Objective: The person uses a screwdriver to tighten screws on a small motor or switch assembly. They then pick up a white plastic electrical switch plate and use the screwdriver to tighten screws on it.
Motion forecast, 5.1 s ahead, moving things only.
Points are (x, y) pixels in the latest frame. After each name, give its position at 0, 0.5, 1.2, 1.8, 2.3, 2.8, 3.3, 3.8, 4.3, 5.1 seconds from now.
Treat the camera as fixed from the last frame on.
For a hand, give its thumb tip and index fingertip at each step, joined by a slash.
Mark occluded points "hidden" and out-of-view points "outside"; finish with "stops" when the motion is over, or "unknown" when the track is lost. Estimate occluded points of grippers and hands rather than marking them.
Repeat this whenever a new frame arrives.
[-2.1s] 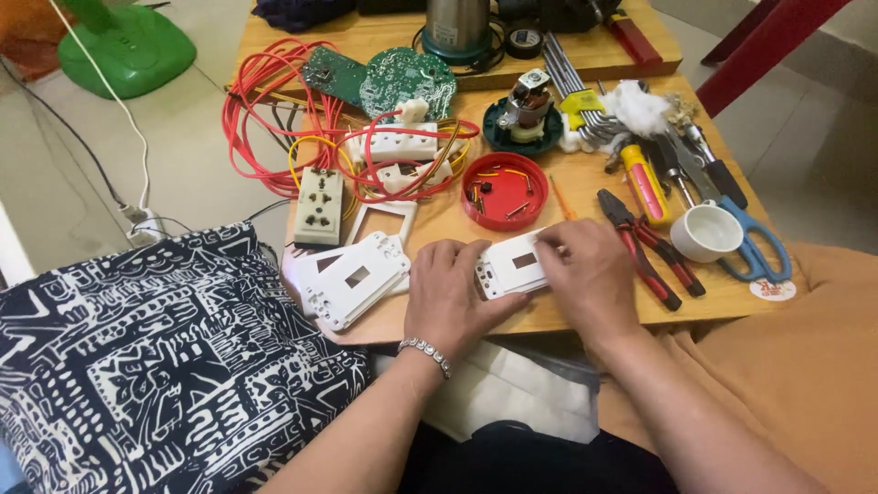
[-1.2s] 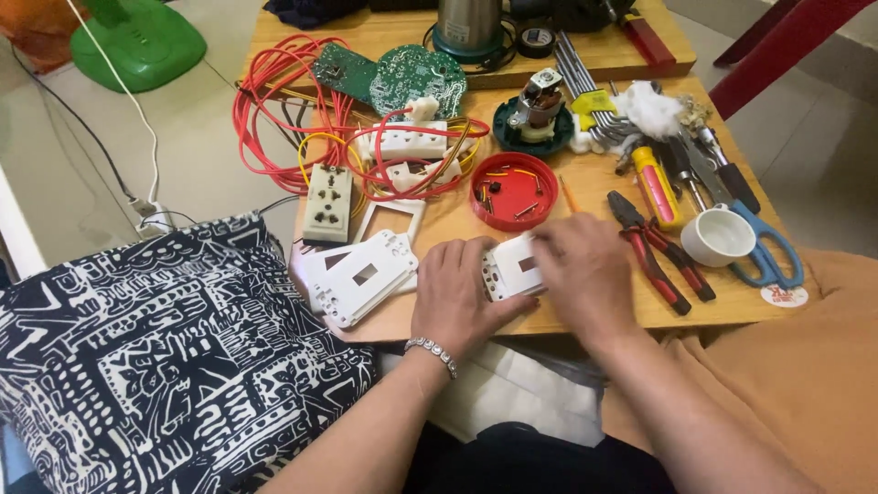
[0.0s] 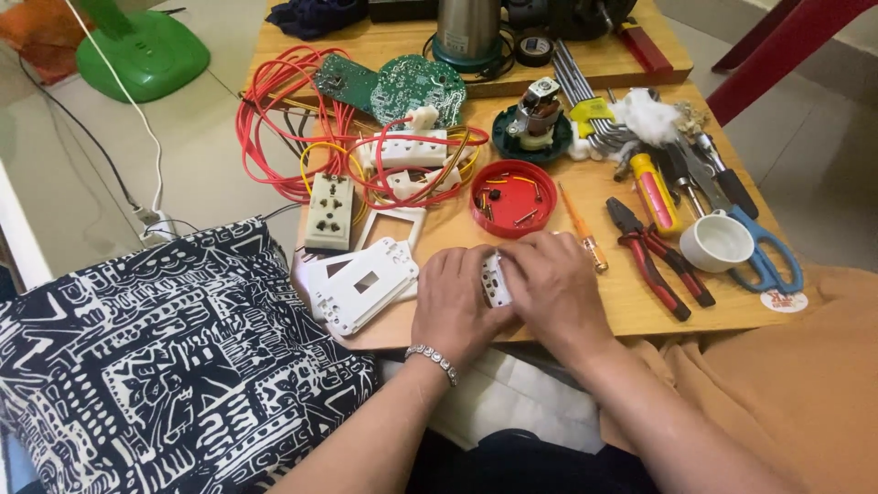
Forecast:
white plastic switch plate: (505, 276) (520, 272) (524, 272) stops
small cotton wad: hidden hidden hidden (577, 260) (567, 256) (557, 233) (547, 235) (557, 232) (548, 235) (557, 232)
right hand: (505, 260)/(503, 253) (525, 260)/(521, 251) (529, 261)/(531, 241) (579, 262)/(575, 252) (572, 259)/(572, 253) (567, 238)/(572, 236) (558, 241)/(561, 240) (569, 234)/(570, 236) (560, 239)/(563, 242) (566, 234)/(570, 238)

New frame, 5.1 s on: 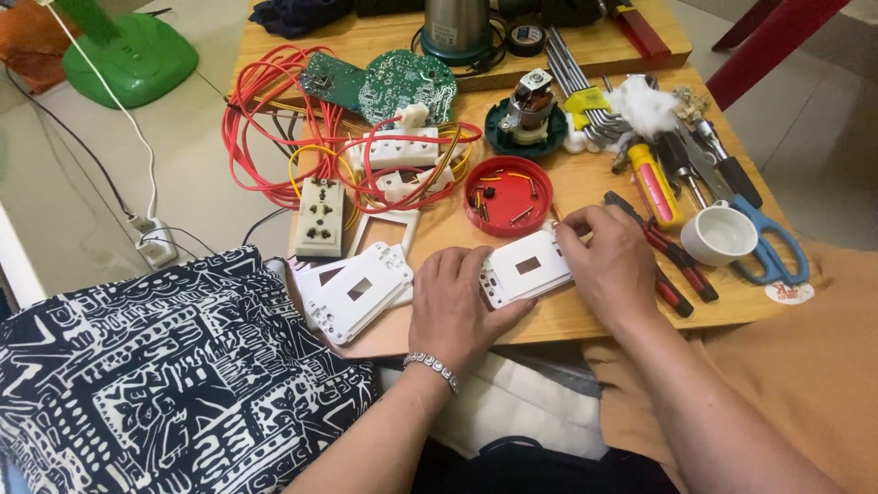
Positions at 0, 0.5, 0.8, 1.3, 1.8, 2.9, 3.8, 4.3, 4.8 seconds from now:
small cotton wad: (554, 226) (555, 228) (564, 229) (560, 239) (569, 257) (572, 264) (541, 272) (544, 272) (551, 268)
right hand: (563, 228)/(568, 232) (562, 232)/(569, 236) (572, 233)/(579, 238) (566, 243)/(573, 248) (581, 258)/(580, 257) (581, 268)/(585, 267) (544, 270)/(551, 272) (548, 275)/(557, 278) (533, 284)/(545, 284)

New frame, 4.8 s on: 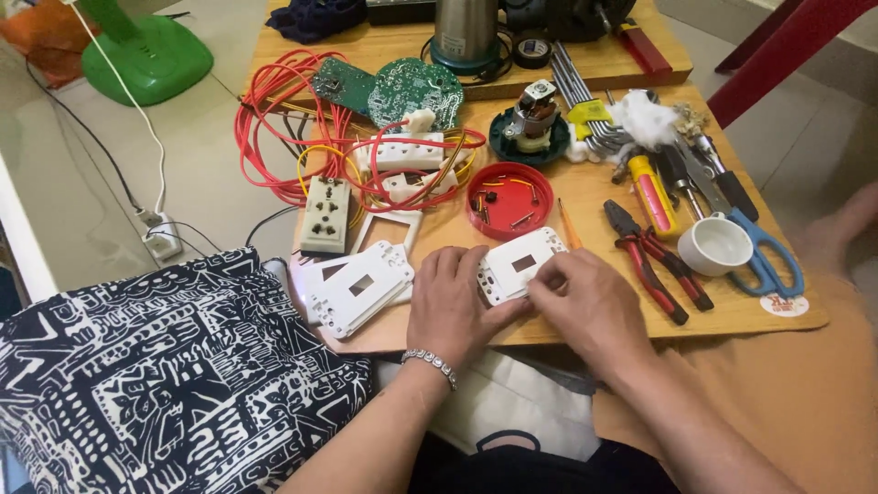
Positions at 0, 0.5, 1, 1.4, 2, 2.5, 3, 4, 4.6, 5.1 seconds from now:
white plastic switch plate: (523, 263) (529, 259) (526, 258) (526, 261) (524, 258) (525, 258) (526, 258) (524, 260) (539, 275) (514, 293)
small cotton wad: (549, 273) (556, 270) (563, 267) (546, 282) (543, 280) (545, 267) (563, 251) (553, 269) (561, 268) (532, 272)
left hand: (532, 303)/(484, 250) (522, 305)/(486, 252) (531, 305)/(487, 250) (531, 305)/(487, 253) (527, 302)/(484, 253) (530, 300)/(487, 252) (528, 301)/(485, 252) (531, 303)/(485, 255) (529, 312)/(505, 303) (548, 339)/(508, 249)
right hand: (531, 288)/(543, 289) (518, 301)/(522, 296) (568, 270)/(574, 269) (552, 283)/(557, 282) (548, 282)/(554, 277) (557, 271)/(556, 265) (564, 262)/(572, 261) (558, 278)/(560, 269) (567, 278)/(570, 262) (542, 284)/(539, 271)

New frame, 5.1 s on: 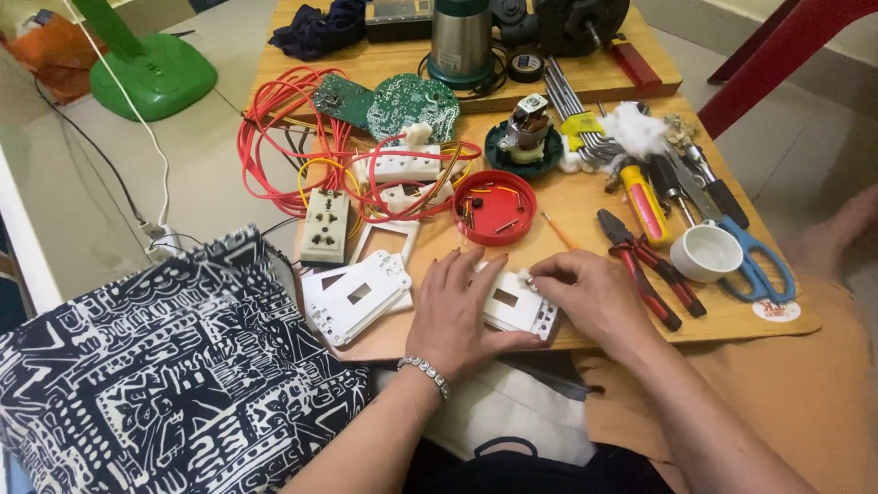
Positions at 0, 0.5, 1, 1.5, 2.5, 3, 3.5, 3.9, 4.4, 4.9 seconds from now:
white plastic switch plate: (509, 299) (499, 298) (511, 290) (515, 291) (498, 294) (519, 291) (518, 291) (515, 282) stops
small cotton wad: (527, 279) (539, 273) (549, 265) (517, 267) (536, 260) (544, 256) (535, 259) (550, 269) stops
left hand: (543, 344)/(503, 256) (529, 333)/(487, 262) (517, 328)/(490, 254) (522, 328)/(489, 256) (520, 328)/(484, 243) (520, 330)/(485, 243) (519, 327)/(485, 239) (519, 317)/(485, 256) stops
right hand: (537, 290)/(534, 277) (546, 280)/(547, 269) (557, 273)/(559, 265) (526, 271)/(525, 265) (489, 277)/(490, 271) (551, 261)/(552, 257) (543, 262)/(545, 258) (561, 270)/(559, 268) (556, 266)/(560, 262) (552, 274)/(556, 272)

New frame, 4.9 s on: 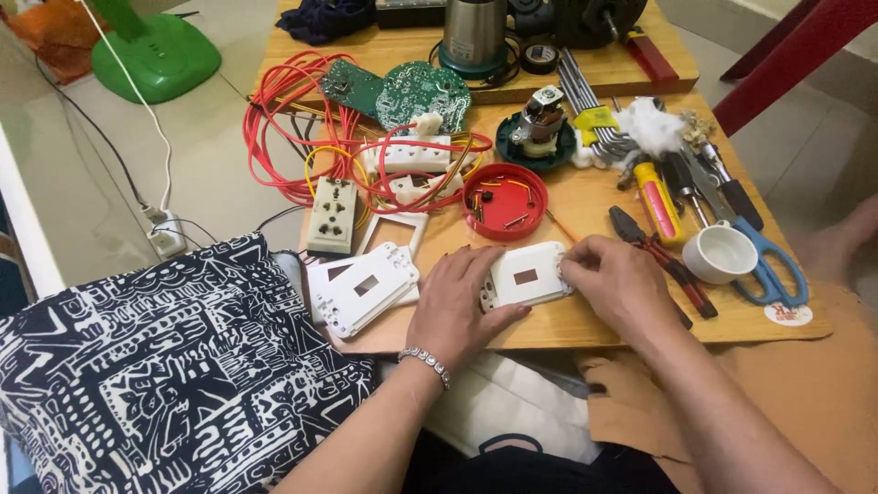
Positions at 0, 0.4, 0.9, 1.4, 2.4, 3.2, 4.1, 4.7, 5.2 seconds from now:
right hand: (566, 269)/(569, 267) (569, 270)/(571, 265) (574, 261)/(577, 256) (573, 259)/(577, 256) (569, 259)/(572, 256) (575, 250)/(579, 247) (578, 265)/(584, 263) (579, 275)/(586, 271) (574, 270)/(580, 268)

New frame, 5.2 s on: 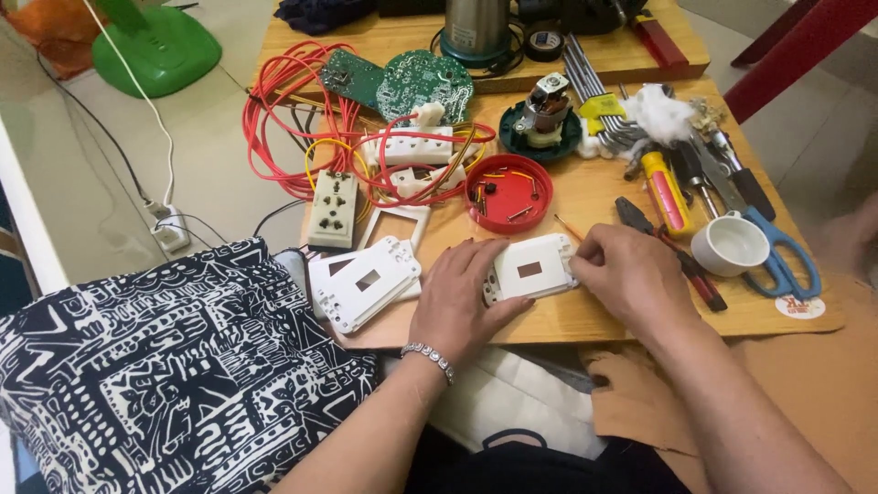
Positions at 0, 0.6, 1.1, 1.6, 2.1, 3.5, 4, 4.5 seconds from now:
small cotton wad: (569, 262) (574, 253) (570, 255) (581, 259) (588, 265) (571, 265) (569, 258) (570, 258)
right hand: (577, 265)/(583, 263) (583, 258)/(587, 257) (582, 260)/(585, 257) (593, 261)/(596, 262) (603, 269)/(604, 269) (582, 268)/(585, 267) (579, 261)/(585, 261) (578, 265)/(582, 260)

